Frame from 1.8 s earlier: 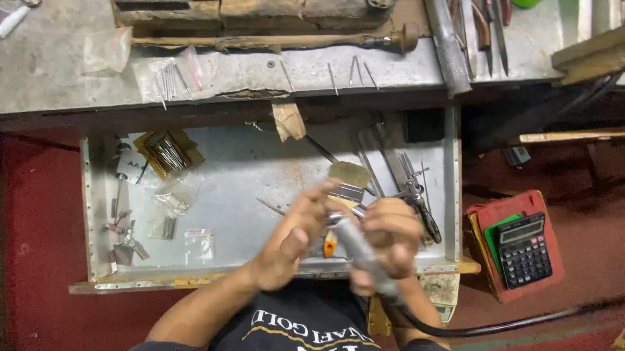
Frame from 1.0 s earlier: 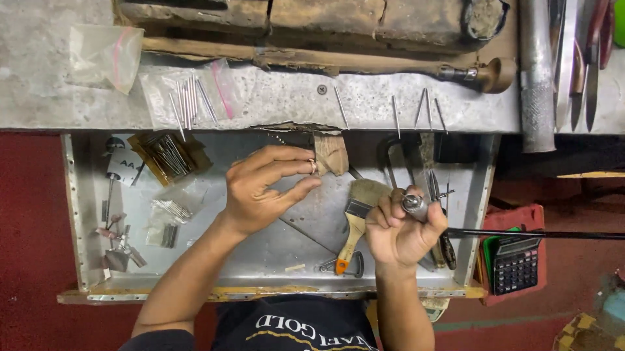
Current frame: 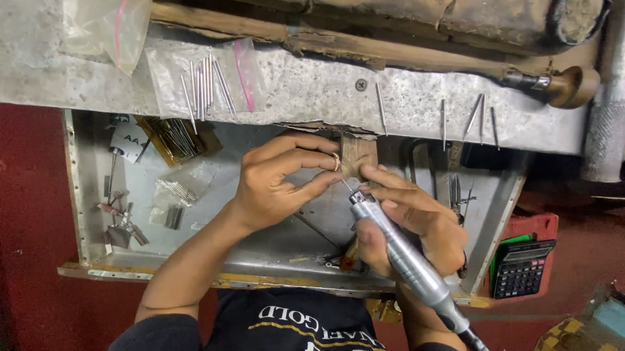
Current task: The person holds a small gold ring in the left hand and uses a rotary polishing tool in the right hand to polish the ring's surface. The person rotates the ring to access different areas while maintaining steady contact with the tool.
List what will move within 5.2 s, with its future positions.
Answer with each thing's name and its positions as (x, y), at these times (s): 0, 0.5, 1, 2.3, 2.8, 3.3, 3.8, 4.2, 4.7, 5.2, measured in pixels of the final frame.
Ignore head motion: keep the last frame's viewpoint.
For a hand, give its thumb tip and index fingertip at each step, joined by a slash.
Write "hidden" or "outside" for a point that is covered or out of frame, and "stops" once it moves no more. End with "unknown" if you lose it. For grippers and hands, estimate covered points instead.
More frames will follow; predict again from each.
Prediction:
silver rotary polishing handpiece: (405, 258) (404, 257) (401, 254) (403, 259) (403, 258) (406, 257) (402, 258) (408, 259) (430, 243) (410, 255)

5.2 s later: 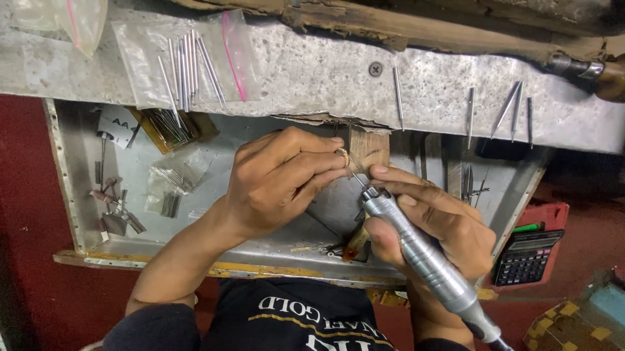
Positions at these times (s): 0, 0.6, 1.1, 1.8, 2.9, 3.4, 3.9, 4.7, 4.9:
silver rotary polishing handpiece: (425, 257) (427, 258) (440, 262) (420, 260) (422, 260) (436, 254) (432, 256) (442, 249) (441, 249)
left hand: (347, 170)/(342, 157) (343, 170)/(343, 159) (339, 172)/(331, 151) (338, 165)/(342, 152) (339, 163)/(341, 150) (342, 163)/(340, 155) stops
right hand: (370, 225)/(404, 214) (373, 227)/(403, 205) (402, 231)/(427, 223) (381, 232)/(406, 218) (371, 227)/(397, 214) (371, 226)/(410, 210) (371, 225)/(411, 216) (374, 223)/(411, 211) (375, 223)/(410, 211)

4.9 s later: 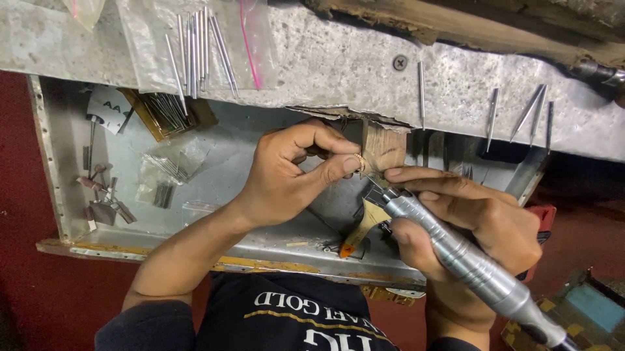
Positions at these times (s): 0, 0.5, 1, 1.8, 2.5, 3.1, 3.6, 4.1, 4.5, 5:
silver rotary polishing handpiece: (461, 255) (440, 264) (443, 270) (452, 263) (429, 262) (446, 263) (462, 258) (476, 252) (450, 264) (482, 239)
right hand: (394, 226)/(427, 213) (390, 234)/(420, 214) (378, 232)/(411, 225) (396, 228)/(432, 224) (386, 233)/(417, 216) (394, 230)/(423, 219) (391, 229)/(419, 220) (396, 206)/(410, 196) (386, 228)/(416, 217) (406, 210)/(436, 197)

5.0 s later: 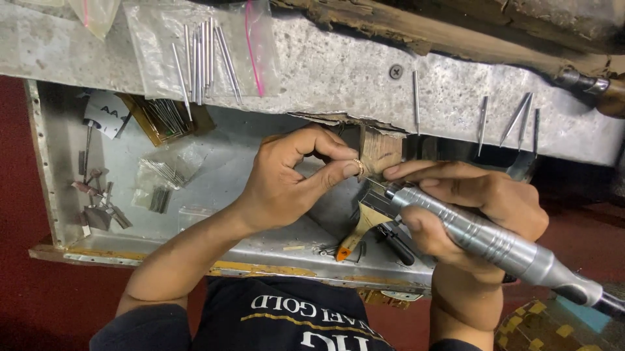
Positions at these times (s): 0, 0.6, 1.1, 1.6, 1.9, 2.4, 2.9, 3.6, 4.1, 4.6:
silver rotary polishing handpiece: (477, 237) (447, 257) (448, 261) (454, 255) (449, 260) (458, 260) (437, 260) (459, 252) (467, 247) (463, 253)
right hand: (404, 210)/(432, 198) (398, 224)/(423, 208) (387, 224)/(426, 218) (403, 223)/(431, 213) (396, 226)/(429, 219) (407, 229)/(430, 219) (392, 233)/(416, 211) (392, 230)/(426, 205) (389, 225)/(423, 205) (388, 229)/(426, 218)

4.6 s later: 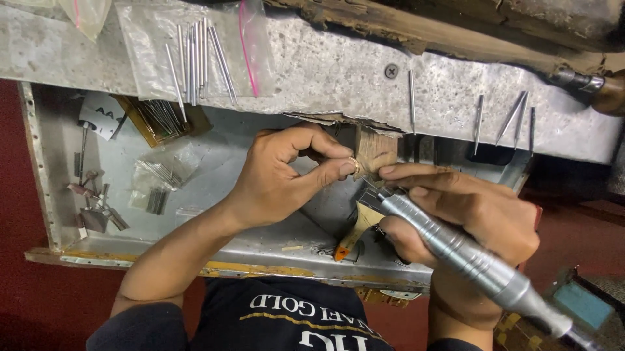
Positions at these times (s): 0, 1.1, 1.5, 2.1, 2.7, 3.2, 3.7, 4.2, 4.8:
silver rotary polishing handpiece: (459, 253) (446, 258) (467, 239) (459, 254) (457, 249) (452, 256) (465, 246) (450, 257) (509, 276)
left hand: (349, 167)/(347, 157) (350, 166)/(345, 158) (350, 168)/(346, 157) (349, 168)/(345, 159) (351, 169)/(346, 159) (350, 168)/(344, 158) (349, 166)/(345, 159) (350, 167)/(346, 159) (350, 192)/(349, 180)
right hand: (385, 229)/(423, 218) (377, 235)/(398, 195) (398, 223)/(422, 204) (392, 225)/(419, 206) (392, 224)/(415, 207) (388, 219)/(412, 221) (394, 218)/(423, 209) (392, 227)/(422, 211) (477, 275)/(506, 253)

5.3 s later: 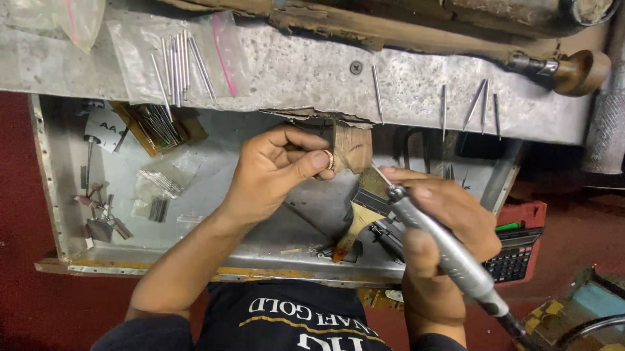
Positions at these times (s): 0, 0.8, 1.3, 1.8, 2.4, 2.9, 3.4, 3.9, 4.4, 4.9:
silver rotary polishing handpiece: (441, 247) (409, 242) (408, 241) (404, 241) (409, 242) (410, 242) (415, 240) (415, 242) (413, 244) (435, 219)
left hand: (324, 162)/(324, 146) (325, 164)/(326, 163) (326, 162)/(327, 154) stops
right hand: (413, 231)/(412, 192) (370, 221)/(401, 204) (368, 220)/(396, 198) (360, 221)/(387, 201) (362, 219)/(391, 205) (362, 218)/(390, 202) (364, 218)/(395, 206) (359, 221)/(394, 206) (350, 220)/(387, 205) (369, 209)/(402, 190)

